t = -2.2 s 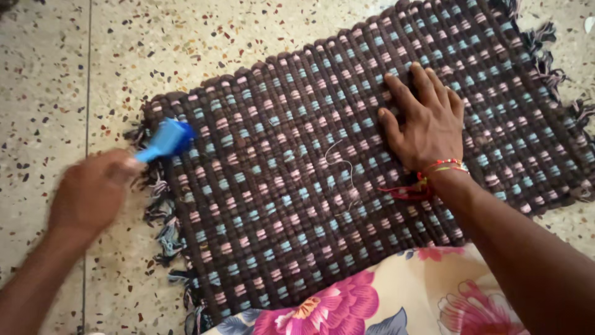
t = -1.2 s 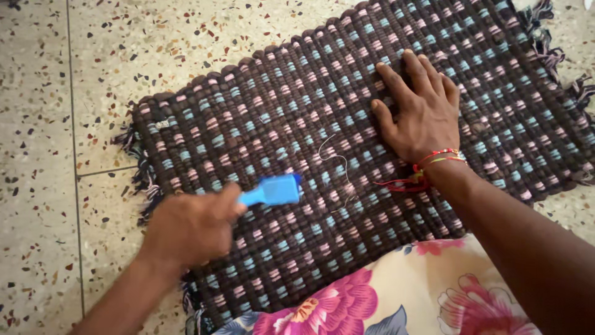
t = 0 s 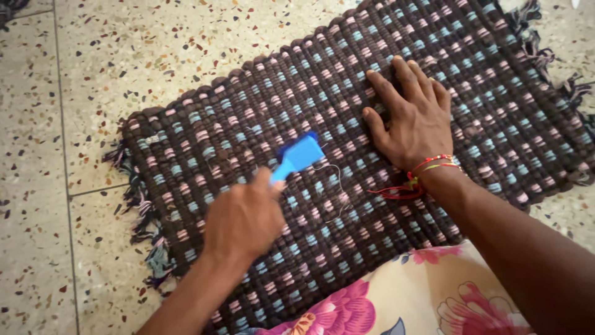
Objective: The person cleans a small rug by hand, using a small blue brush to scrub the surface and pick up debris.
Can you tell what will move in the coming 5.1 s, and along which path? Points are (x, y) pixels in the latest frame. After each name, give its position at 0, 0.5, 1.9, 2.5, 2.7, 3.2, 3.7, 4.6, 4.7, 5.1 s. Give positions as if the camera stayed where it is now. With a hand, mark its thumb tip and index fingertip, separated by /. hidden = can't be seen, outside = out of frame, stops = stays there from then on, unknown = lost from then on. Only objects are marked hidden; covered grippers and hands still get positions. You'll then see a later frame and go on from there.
small blue scrub brush: (295, 159) (256, 120) (296, 95) (257, 129) (260, 135) (252, 135) (253, 119) (302, 91) (295, 94) (284, 101)
left hand: (276, 184)/(265, 186) (256, 142)/(250, 152) (290, 195)/(270, 159) (288, 190)/(273, 156) (288, 188)/(271, 157) (294, 196)/(275, 152) (250, 177)/(229, 139) (249, 176)/(241, 137) stops
right hand: (369, 110)/(373, 71) (371, 112)/(376, 71) (355, 102)/(373, 76) (299, 154)/(296, 126) (290, 162)/(289, 143) (284, 154)/(281, 171) (280, 149)/(274, 166) (313, 122)/(306, 138) (306, 130)/(299, 145) (304, 131)/(299, 146)

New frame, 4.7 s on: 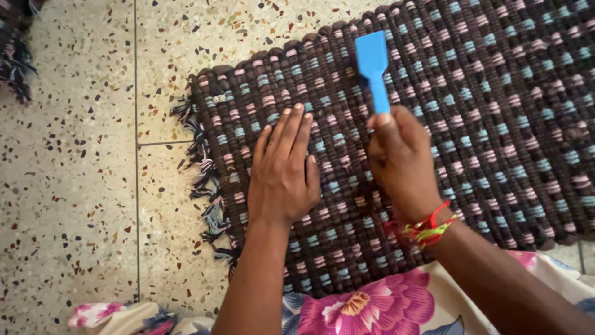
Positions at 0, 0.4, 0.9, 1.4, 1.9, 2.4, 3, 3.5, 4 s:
small blue scrub brush: (375, 72) (358, 78) (331, 86) (322, 95) (322, 89) (326, 82) (343, 72) (363, 57) (354, 57)
right hand: (381, 115)/(370, 131) (378, 115)/(368, 131) (357, 120)/(350, 136) (343, 134)/(342, 152) (334, 133)/(337, 148) (348, 119)/(343, 138) (351, 116)/(347, 135) (366, 102)/(363, 120) (374, 91)/(369, 109)

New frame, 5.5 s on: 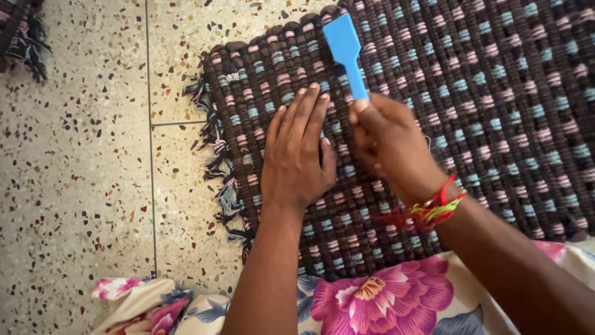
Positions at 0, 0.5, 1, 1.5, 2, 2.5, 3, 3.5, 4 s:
small blue scrub brush: (349, 58) (341, 60) (398, 33) (361, 52) (425, 34) (391, 33) (332, 78) (340, 78) (346, 113)
left hand: (322, 139)/(323, 94) (317, 140)/(318, 94) (317, 139)/(320, 95) (317, 139)/(320, 93) (318, 138)/(319, 92) (318, 139)/(320, 93) (320, 135)/(319, 92) (318, 137)/(319, 94) (341, 135)/(312, 102)
right hand: (364, 101)/(359, 123) (358, 104)/(361, 128) (396, 82)/(399, 94) (366, 92)/(369, 119) (410, 72)/(406, 91) (405, 69)/(398, 90) (352, 111)/(359, 137) (369, 107)/(364, 96) (388, 108)/(387, 131)

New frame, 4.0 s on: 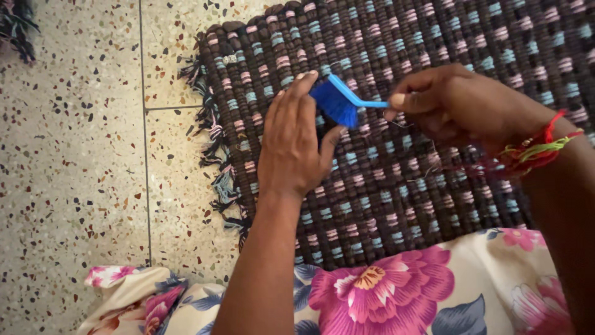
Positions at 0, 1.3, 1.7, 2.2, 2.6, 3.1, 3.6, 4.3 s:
small blue scrub brush: (349, 100) (412, 24) (354, 61) (342, 67) (361, 51) (388, 37) (397, 31) (381, 41)
left hand: (343, 124)/(313, 90) (321, 119)/(320, 95) stops
right hand: (393, 96)/(391, 120) (436, 42)/(428, 22) (379, 81)/(374, 53) (368, 92)/(359, 64) (380, 76)/(374, 48) (404, 57)/(400, 29) (417, 47)/(416, 21) (397, 66)/(396, 33)

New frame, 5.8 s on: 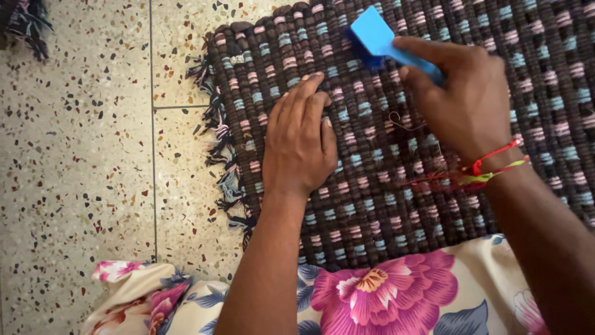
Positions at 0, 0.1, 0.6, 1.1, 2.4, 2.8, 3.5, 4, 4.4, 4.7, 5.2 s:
small blue scrub brush: (384, 47) (369, 56) (373, 55) (380, 49) (344, 75) (381, 47) (341, 73) (334, 87) (351, 74) (346, 77) (348, 102)
left hand: (323, 121)/(324, 99) (324, 122)/(325, 99) (324, 121)/(324, 96) (324, 119)/(324, 93) (324, 120)/(321, 92) (323, 120)/(323, 95) (325, 120)/(317, 86) (324, 117)/(316, 86) (325, 118)/(319, 82) (326, 115)/(317, 83) (343, 123)/(315, 78)
right hand: (405, 71)/(399, 40) (389, 79)/(384, 47) (393, 78)/(389, 46) (399, 71)/(395, 42) (374, 99)/(367, 71) (398, 73)/(394, 44) (384, 91)/(362, 77) (392, 95)/(357, 89) (390, 91)/(371, 78) (392, 91)/(372, 78) (398, 104)/(379, 106)

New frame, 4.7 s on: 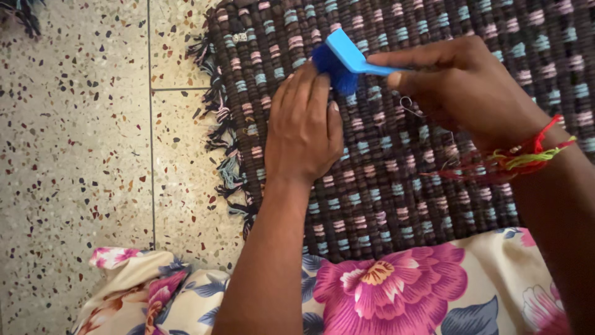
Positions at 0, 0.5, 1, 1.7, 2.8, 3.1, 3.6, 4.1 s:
small blue scrub brush: (351, 63) (352, 90) (343, 84) (341, 76) (364, 39) (407, 19) (444, 16) (394, 31)
left hand: (330, 103)/(321, 70) (348, 111)/(319, 63) (343, 108)/(326, 74) (325, 94)/(323, 74) (324, 101)/(323, 63) stops
right hand: (399, 78)/(378, 65) (405, 92)/(385, 94) (393, 90)/(370, 87) (394, 86)/(370, 74) (400, 60)/(384, 42) (430, 36)/(420, 13) (470, 27)/(477, 16) (426, 54)/(417, 39)

